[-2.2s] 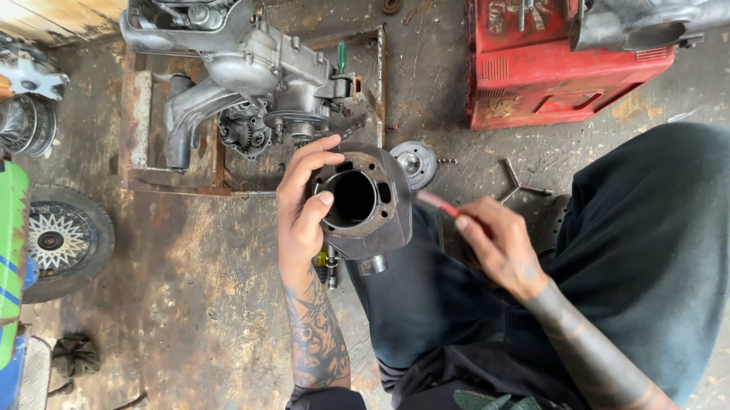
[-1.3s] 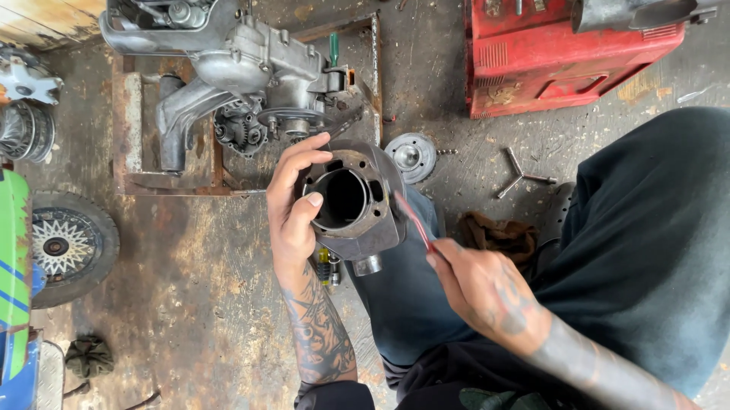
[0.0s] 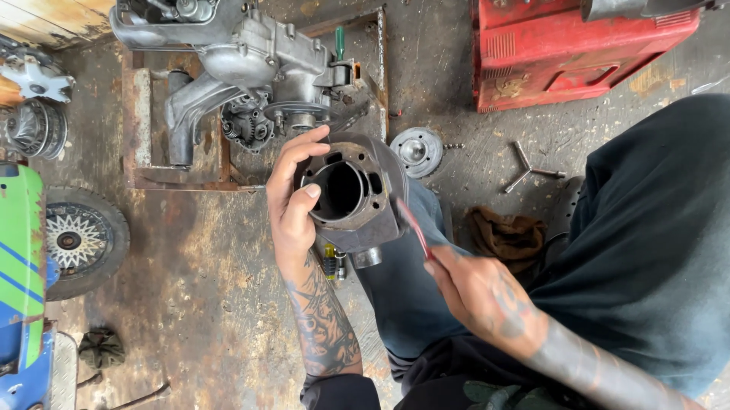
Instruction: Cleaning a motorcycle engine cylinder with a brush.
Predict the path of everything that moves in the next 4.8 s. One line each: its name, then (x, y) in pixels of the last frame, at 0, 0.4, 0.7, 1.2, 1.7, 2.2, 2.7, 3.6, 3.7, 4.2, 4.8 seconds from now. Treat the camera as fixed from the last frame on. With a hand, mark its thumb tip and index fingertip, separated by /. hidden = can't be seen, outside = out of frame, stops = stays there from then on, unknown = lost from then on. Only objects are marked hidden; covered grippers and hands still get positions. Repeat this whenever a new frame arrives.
red-handled brush: (427, 251) (422, 209) (426, 244) (417, 249) (410, 244) (414, 241) (416, 220) (410, 181) (426, 214) (417, 232) (429, 256)
right hand: (429, 272)/(427, 264) (430, 225)/(426, 230) (432, 259)/(428, 253) (420, 270)/(421, 269) (412, 267)/(415, 265) (420, 259)/(426, 256) (423, 232)/(429, 237) (418, 194)/(429, 201) (435, 225)/(442, 234) (418, 250)/(433, 245) (432, 276)/(437, 269)

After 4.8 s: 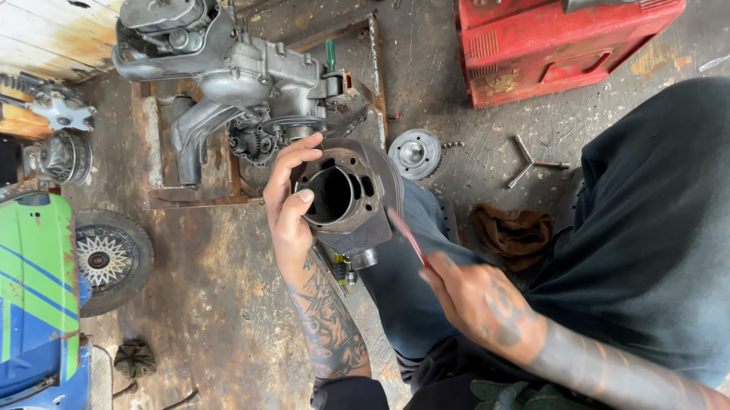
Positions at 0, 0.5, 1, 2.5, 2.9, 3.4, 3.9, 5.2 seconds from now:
dark finned engine cylinder: (347, 197) (349, 198) (349, 200) (349, 200) (333, 209) (323, 222) (315, 222) (340, 212)
red-handled brush: (422, 257) (416, 256) (487, 169) (465, 190) (421, 216) (411, 202) (411, 209) (433, 171)
left hand: (312, 200)/(322, 154) (317, 204)/(325, 157) (318, 206)/(326, 157) (319, 198)/(324, 156) (291, 218)/(299, 163) (272, 245)/(272, 195) (261, 237)/(262, 197) (308, 217)/(314, 174)
right hand: (425, 277)/(430, 270) (430, 255)/(423, 241) (493, 171)/(486, 152) (472, 194)/(459, 190) (428, 222)/(427, 211) (418, 206)/(418, 203) (416, 209)/(422, 203) (435, 172)/(447, 164)

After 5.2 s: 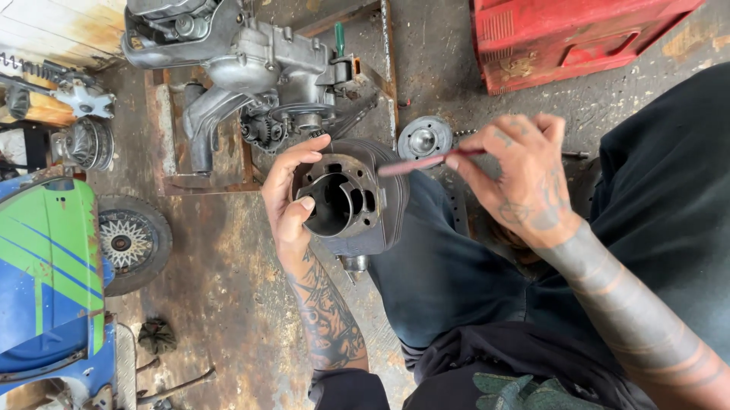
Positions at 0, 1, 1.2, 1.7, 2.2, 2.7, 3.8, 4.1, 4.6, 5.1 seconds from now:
red-handled brush: (445, 158) (422, 261) (424, 253) (411, 220) (422, 227) (419, 267) (446, 189) (447, 152) (427, 170) (416, 214)
right hand: (447, 160)/(460, 151) (428, 283)/(435, 274) (431, 274)/(435, 261) (420, 240)/(427, 241) (436, 243)/(436, 240) (426, 290)/(433, 281) (456, 179)/(445, 176) (454, 147)/(447, 143) (441, 183)/(432, 177) (421, 227)/(419, 230)

